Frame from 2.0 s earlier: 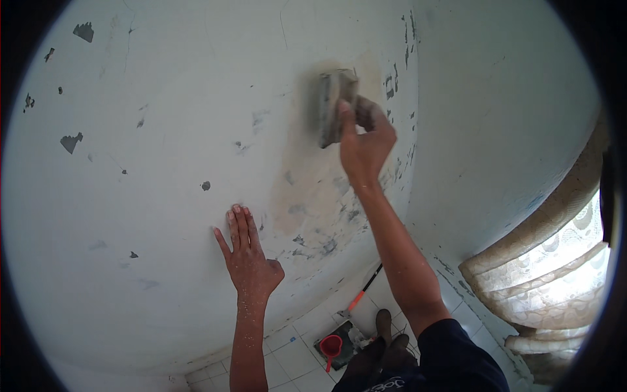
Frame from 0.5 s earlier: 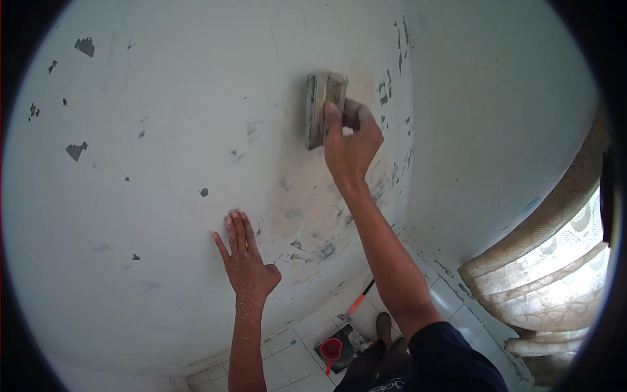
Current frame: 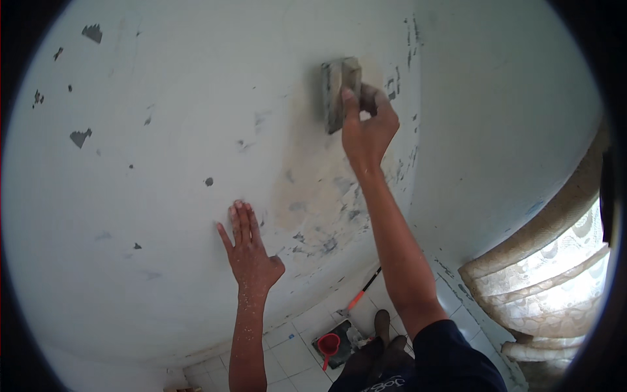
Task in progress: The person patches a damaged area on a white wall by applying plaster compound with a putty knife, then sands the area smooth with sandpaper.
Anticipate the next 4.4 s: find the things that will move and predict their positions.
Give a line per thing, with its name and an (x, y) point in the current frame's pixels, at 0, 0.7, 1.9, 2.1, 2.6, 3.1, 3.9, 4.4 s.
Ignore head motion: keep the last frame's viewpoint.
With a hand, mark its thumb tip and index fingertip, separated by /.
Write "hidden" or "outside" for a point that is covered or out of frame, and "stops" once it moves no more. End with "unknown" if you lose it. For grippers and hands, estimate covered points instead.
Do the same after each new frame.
rectangular plastering trowel: (339, 93) (284, 181) (362, 206) (349, 226) (365, 289) (392, 342) (349, 391) (346, 374)
left hand: (267, 257)/(243, 207) (264, 258)/(244, 207) (331, 268)/(309, 237) (360, 276)/(337, 249) (368, 305)/(356, 299) (397, 354)/(380, 342) outside/(341, 389) (343, 381)/(342, 371)
right hand: (336, 98)/(346, 95) (284, 193)/(296, 188) (370, 214)/(357, 201) (359, 235)/(348, 218) (385, 298)/(377, 288) (443, 322)/(436, 319) (381, 378)/(379, 373) (373, 360)/(372, 355)

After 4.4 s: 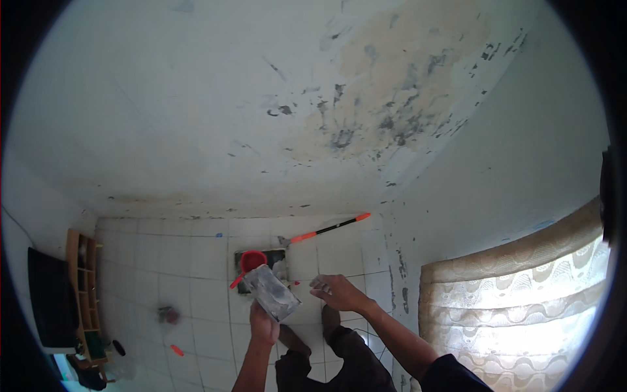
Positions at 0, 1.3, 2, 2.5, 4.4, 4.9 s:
rectangular plastering trowel: (271, 292) (252, 253) (250, 259) (251, 264) (260, 285) (271, 283)
paintbrush with red-tipped handle: (290, 283) (290, 283) (290, 283) (278, 278) (284, 275) (284, 279)
left hand: (264, 299)/(268, 286) (247, 258)/(251, 250) (245, 263)/(251, 257) (245, 267)/(250, 261) (255, 288)/(258, 283) (265, 286)/(270, 280)
right hand: (313, 291)/(314, 286) (274, 259)/(277, 254) (291, 279)/(296, 270) (279, 275)/(282, 271) (291, 268)/(288, 269) (295, 276)/(290, 274)

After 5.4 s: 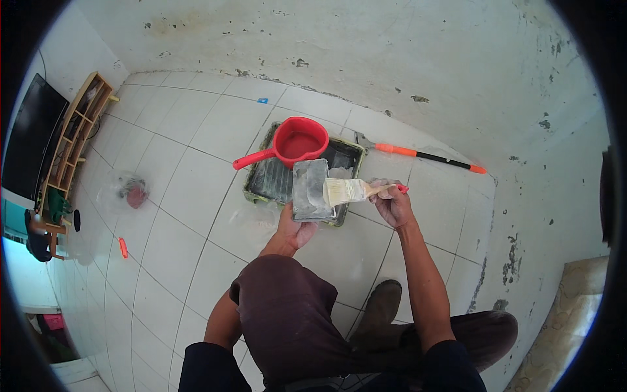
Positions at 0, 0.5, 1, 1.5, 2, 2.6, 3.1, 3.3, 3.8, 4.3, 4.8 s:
rectangular plastering trowel: (312, 189) (277, 184) (273, 191) (275, 191) (282, 192) (290, 193) (273, 190) (270, 190) (278, 189) (314, 167) (315, 177)
paintbrush with red-tipped handle: (360, 190) (341, 187) (318, 199) (335, 205) (331, 202) (341, 201) (323, 198) (315, 192) (339, 186) (353, 158) (360, 175)
left hand: (300, 193)/(313, 184) (267, 193)/(278, 181) (260, 198)/(274, 187) (261, 199)/(275, 188) (267, 198)/(281, 189) (271, 197)/(288, 188) (259, 198)/(272, 187) (257, 198)/(270, 187) (264, 195)/(277, 185) (302, 171)/(317, 163) (302, 181)/(319, 172)
right hand: (383, 192)/(376, 188) (346, 190)/(345, 187) (321, 203)/(328, 200) (334, 207)/(341, 204) (327, 210)/(335, 205) (333, 195)/(345, 199) (330, 186)/(330, 194) (321, 182)/(322, 191) (349, 171)/(345, 178) (383, 169)/(368, 158) (387, 186)/(377, 178)

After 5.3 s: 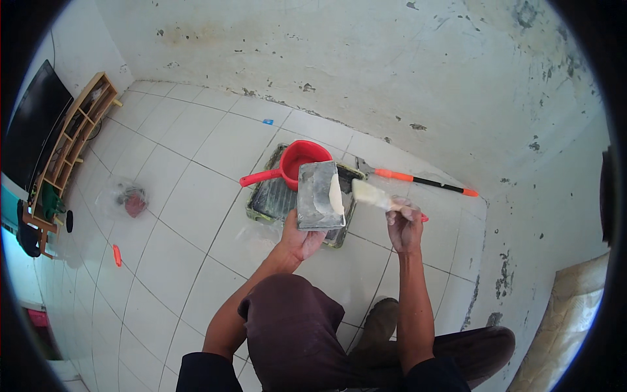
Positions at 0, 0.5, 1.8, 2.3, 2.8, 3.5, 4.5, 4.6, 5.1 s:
rectangular plastering trowel: (320, 196) (322, 200) (318, 197) (318, 198) (315, 195) (366, 166) (469, 113) (477, 111) (525, 122)
paintbrush with red-tipped handle: (383, 200) (360, 191) (373, 194) (356, 193) (366, 197) (336, 221) stops
left hand: (308, 200)/(323, 190) (308, 204)/(324, 196) (304, 202)/(320, 192) (305, 202)/(321, 193) (301, 200)/(315, 190) (357, 171)/(371, 159) (459, 124)/(453, 106) (468, 122)/(462, 103) (473, 78)/(486, 63)
right hand: (406, 207)/(396, 199) (382, 196)/(366, 193) (393, 210)/(384, 200) (381, 212)/(380, 202) (385, 209)/(380, 203) (373, 205)/(370, 195) (468, 126)/(466, 116) (475, 123)/(474, 112) (524, 133)/(524, 121)

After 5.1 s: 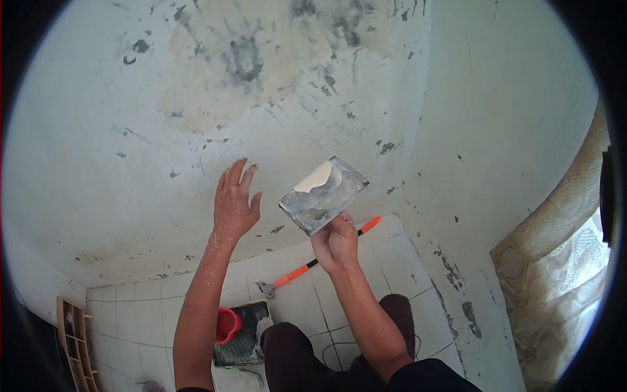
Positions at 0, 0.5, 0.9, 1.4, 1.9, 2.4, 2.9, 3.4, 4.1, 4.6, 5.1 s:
rectangular plastering trowel: (323, 195) (367, 180) (387, 189) (393, 179) (369, 157) (364, 153) (345, 147) (349, 144) (375, 141) (324, 160) (328, 146)
left hand: (256, 195)/(255, 168) (241, 172)/(240, 152) (222, 160)/(211, 153) (224, 160)/(213, 152) (231, 139)/(220, 137) (237, 142)/(227, 136) stops
right hand: (329, 209)/(322, 194) (373, 192)/(365, 175) (393, 201)/(386, 184) (396, 190)/(389, 173) (374, 164)/(370, 153) (369, 155)/(365, 153) (354, 149)/(353, 148) (352, 149)/(359, 149) (376, 143)/(380, 140) (332, 162)/(335, 158) (336, 147)/(339, 150)

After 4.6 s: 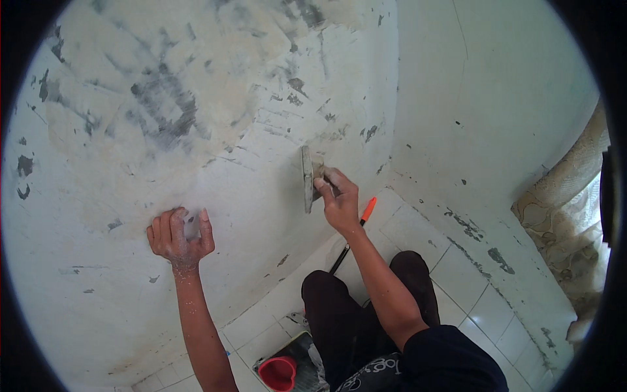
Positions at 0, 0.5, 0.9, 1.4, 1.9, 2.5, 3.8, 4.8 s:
rectangular plastering trowel: (312, 178) (310, 160) (349, 161) (312, 167) (337, 136) (353, 127) (318, 112) (311, 71)
left hand: (199, 210)/(185, 210) (202, 210)/(187, 210) (202, 211)/(186, 210) (200, 211)/(185, 212) (203, 211)/(187, 211) (218, 183)/(205, 183) (217, 176)/(208, 174) (219, 177)/(212, 171)
right hand: (323, 178)/(322, 170) (321, 159)/(323, 159) (355, 162)/(352, 158) (324, 165)/(322, 165) (345, 136)/(346, 136) (362, 124)/(361, 123) (327, 103)/(329, 102) (327, 78)/(333, 65)

